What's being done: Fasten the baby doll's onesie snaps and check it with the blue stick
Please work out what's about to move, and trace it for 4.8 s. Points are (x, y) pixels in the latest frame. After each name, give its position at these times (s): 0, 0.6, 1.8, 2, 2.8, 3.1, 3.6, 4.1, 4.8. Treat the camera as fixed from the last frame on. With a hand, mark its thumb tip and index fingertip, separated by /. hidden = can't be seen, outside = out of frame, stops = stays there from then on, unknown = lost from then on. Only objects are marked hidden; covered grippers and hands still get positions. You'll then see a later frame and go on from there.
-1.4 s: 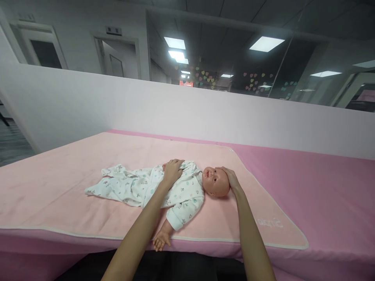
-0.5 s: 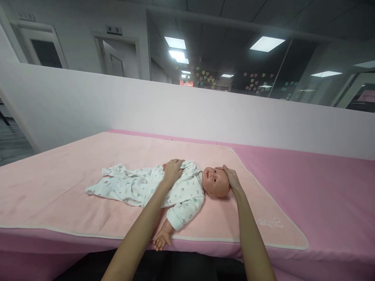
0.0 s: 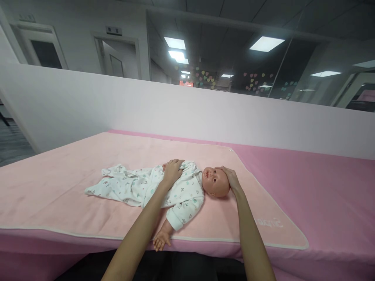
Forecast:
left hand: (180, 169)/(185, 161) (180, 169)/(185, 161) (180, 169)/(184, 161) (180, 169)/(184, 161) (183, 166)/(185, 156) (197, 175)/(199, 170) (190, 165)/(191, 164) (187, 162)/(181, 171) (192, 169)/(194, 173)
right hand: (221, 166)/(217, 168) (221, 166)/(216, 168) (221, 167)/(217, 169) (221, 167)/(217, 169) (221, 167)/(217, 168) (221, 167)/(217, 169) (222, 167)/(218, 169) (199, 171)/(198, 174) (219, 166)/(215, 168)

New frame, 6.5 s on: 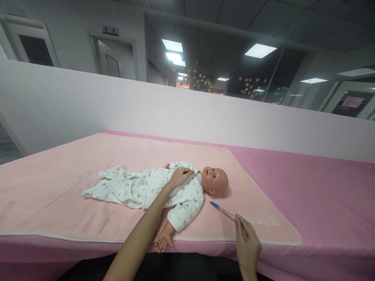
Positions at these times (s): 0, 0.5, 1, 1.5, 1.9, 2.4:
right hand: (236, 220)/(235, 215) (204, 190)/(201, 186) (196, 177)/(191, 173) stops

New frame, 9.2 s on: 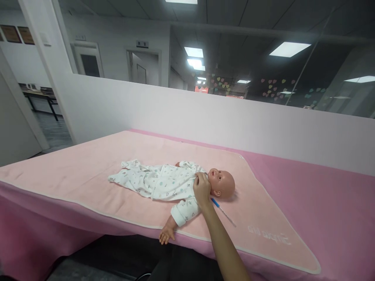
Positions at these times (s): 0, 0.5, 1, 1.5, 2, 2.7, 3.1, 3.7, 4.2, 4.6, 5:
right hand: (199, 178)/(193, 175) (190, 177)/(189, 177) (191, 177)/(189, 179) (192, 178)/(190, 181) (191, 178)/(190, 180) (191, 178)/(189, 180) (190, 178)/(188, 179) (190, 176)/(189, 178) (190, 176)/(188, 178) (192, 176)/(190, 177) (195, 175)/(191, 175)

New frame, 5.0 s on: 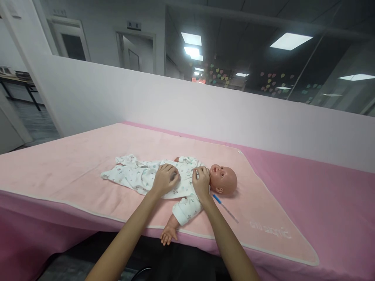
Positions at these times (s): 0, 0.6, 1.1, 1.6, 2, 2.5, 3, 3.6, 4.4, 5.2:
thin stick with blue end (thermometer): (226, 208) (226, 208) (226, 208) (226, 208) (226, 208) (226, 208) (226, 208) (226, 208) (225, 207) (223, 198)
left hand: (179, 175)/(179, 175) (172, 179)/(175, 177) (174, 180)/(177, 177) (174, 179)/(176, 177) (173, 179)/(175, 176) (172, 178)/(175, 176) (171, 177)/(172, 179) (174, 177)/(176, 176) (171, 168)/(174, 165) (199, 174)/(202, 174)
right hand: (197, 171)/(193, 171) (179, 177)/(177, 177) (179, 177)/(178, 178) (179, 177)/(178, 178) (179, 176)/(178, 178) (179, 175)/(179, 177) (180, 175)/(179, 177) (181, 174)/(180, 176) (221, 204)/(218, 202) (222, 188)/(224, 199)

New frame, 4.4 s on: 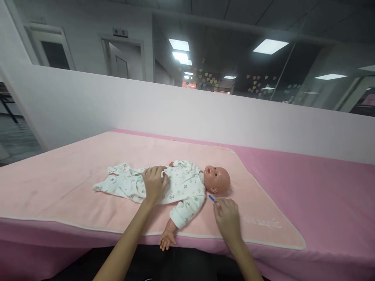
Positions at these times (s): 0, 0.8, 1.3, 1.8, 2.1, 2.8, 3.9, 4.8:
thin stick with blue end (thermometer): (220, 206) (218, 198) (216, 150) (225, 138) (240, 137) (234, 191) (216, 209) (216, 209)
left hand: (166, 174)/(168, 170) (194, 176)/(197, 177) (194, 176)/(195, 177) (194, 177)/(196, 177) (193, 176)/(196, 177) (194, 176)/(196, 176) (190, 173)/(193, 176) (190, 176)/(194, 175)
right hand: (216, 203)/(213, 202) (216, 189)/(219, 199) (229, 136)/(216, 152) (211, 138)/(201, 148) (209, 141)/(205, 138) (220, 177)/(218, 171) (192, 172)/(187, 166) (195, 176)/(190, 168)

